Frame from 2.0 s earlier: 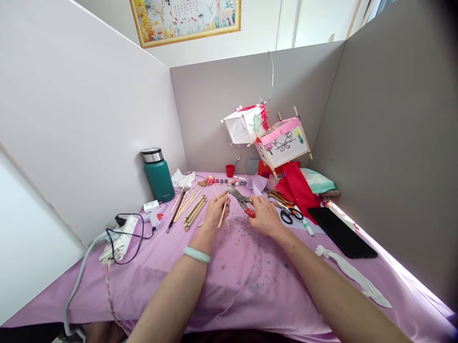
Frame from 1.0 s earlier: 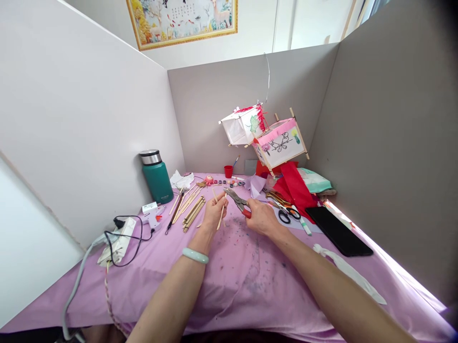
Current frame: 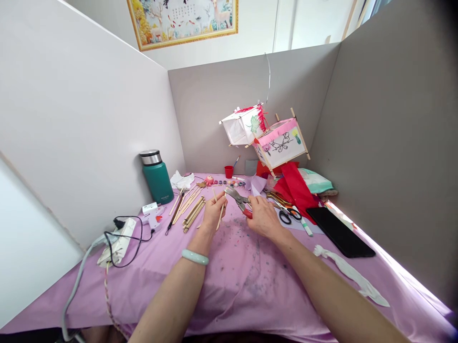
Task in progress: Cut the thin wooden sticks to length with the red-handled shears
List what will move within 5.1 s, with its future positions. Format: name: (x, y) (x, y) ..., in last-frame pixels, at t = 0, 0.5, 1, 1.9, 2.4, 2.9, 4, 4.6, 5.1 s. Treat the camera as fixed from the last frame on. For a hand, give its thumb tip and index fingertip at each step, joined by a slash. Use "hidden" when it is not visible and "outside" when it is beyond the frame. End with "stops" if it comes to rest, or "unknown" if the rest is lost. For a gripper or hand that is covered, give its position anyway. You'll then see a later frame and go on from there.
small bunch of thin wooden sticks: (221, 212) (219, 215) (220, 213) (222, 212) (225, 199) (225, 200) (224, 198) (224, 211) (224, 209)
left hand: (230, 196)/(227, 198) (229, 198)/(229, 196) (229, 197)/(229, 195) (230, 196)/(230, 191) (231, 197)/(227, 187) (229, 197)/(229, 189) (229, 196)/(227, 188) (230, 196)/(230, 193) (231, 197)/(231, 190)
right hand: (249, 214)/(248, 202) (251, 214)/(248, 206) (251, 213)/(248, 202) (248, 214)/(247, 203) (232, 217)/(237, 214) (235, 220)/(238, 217) (240, 215)/(241, 212) (248, 213)/(248, 204) (250, 211)/(248, 203)

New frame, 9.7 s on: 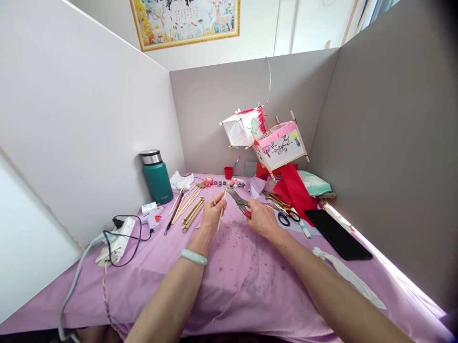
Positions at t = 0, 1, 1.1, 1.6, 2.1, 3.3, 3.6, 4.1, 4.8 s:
small bunch of thin wooden sticks: (221, 211) (217, 208) (215, 205) (214, 202) (221, 200) (224, 209) stops
left hand: (229, 199)/(227, 191) (221, 195)/(221, 193) (219, 196)/(220, 196) (218, 199)/(216, 198) (224, 192)/(228, 197) (224, 195)/(222, 197) (225, 195)/(222, 198) (226, 195)/(224, 198) (230, 197)/(229, 197)
right hand: (250, 213)/(249, 208) (242, 214)/(242, 207) (241, 213)/(241, 206) (239, 215)/(240, 206) (234, 219)/(233, 213) stops

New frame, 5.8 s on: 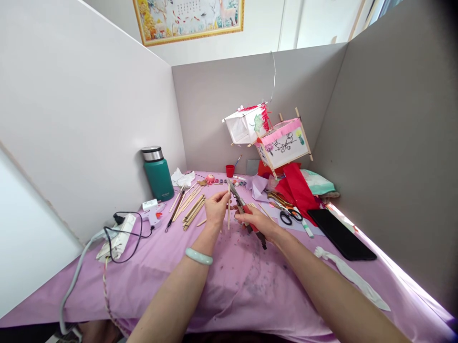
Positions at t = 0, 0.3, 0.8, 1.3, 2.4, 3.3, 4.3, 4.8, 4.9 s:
red-handled shears: (242, 205) (242, 205) (240, 207) (244, 205) (256, 203) (260, 196) (244, 204) stops
small bunch of thin wooden sticks: (229, 207) (229, 207) (229, 207) (227, 207) (239, 201) (252, 214) (231, 209) stops
left hand: (231, 193)/(231, 192) (231, 192)/(232, 192) (231, 192)/(230, 193) (230, 193)/(230, 191) (234, 195)/(233, 194) (252, 212)/(254, 213) (226, 192)/(228, 190) stops
right hand: (236, 216)/(233, 210) (236, 218)/(232, 211) (236, 220)/(235, 216) (241, 217)/(239, 209) (246, 203)/(247, 206) (249, 204)/(252, 200) (235, 214)/(237, 210) unknown

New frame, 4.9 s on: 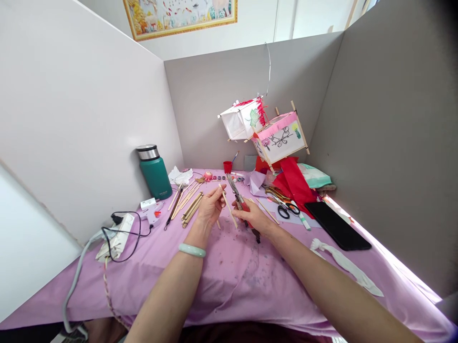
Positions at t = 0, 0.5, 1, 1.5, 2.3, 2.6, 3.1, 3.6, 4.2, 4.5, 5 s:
red-handled shears: (240, 200) (237, 201) (234, 204) (234, 204) (235, 202) (238, 199) (237, 196) (238, 198) (240, 198) (243, 194) (252, 188)
small bunch of thin wooden sticks: (228, 206) (229, 207) (227, 209) (226, 209) (224, 207) (225, 207) (222, 207) (221, 210) (220, 209) (220, 208) (213, 205)
left hand: (223, 188)/(226, 185) (226, 190)/(222, 191) (225, 189)/(222, 192) (225, 189)/(221, 192) (223, 187)/(221, 191) (224, 188)/(223, 191) (224, 189)/(225, 190) (226, 192)/(225, 191) (225, 192)/(224, 192) (224, 192)/(223, 191) (216, 202)/(214, 205)
right hand: (232, 211)/(233, 207) (230, 212)/(232, 209) (227, 215)/(228, 210) (229, 216)/(228, 209) (233, 216)/(232, 212) (240, 213)/(237, 205) (246, 208)/(245, 200) (247, 207)/(246, 203) (247, 208)/(248, 202) (249, 206)/(251, 200) (255, 199)/(258, 192)

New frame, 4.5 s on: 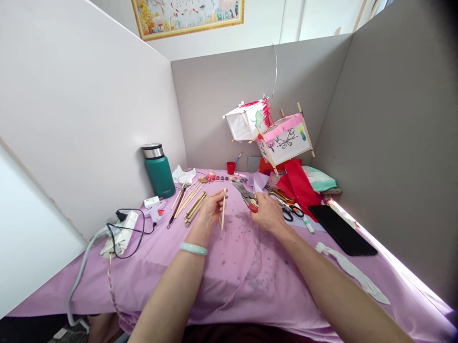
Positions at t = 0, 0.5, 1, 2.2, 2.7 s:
red-handled shears: (247, 195) (256, 189) (261, 184) (244, 199) (239, 195)
small bunch of thin wooden sticks: (223, 209) (216, 205) (216, 203) hidden (231, 198)
left hand: (227, 192)/(227, 192) (219, 202)/(217, 205) (213, 209)/(213, 205) unknown
right hand: (253, 207)/(255, 201) (259, 200)/(262, 194) (264, 197)/(267, 191) (236, 210)/(237, 198) (234, 208)/(242, 192)

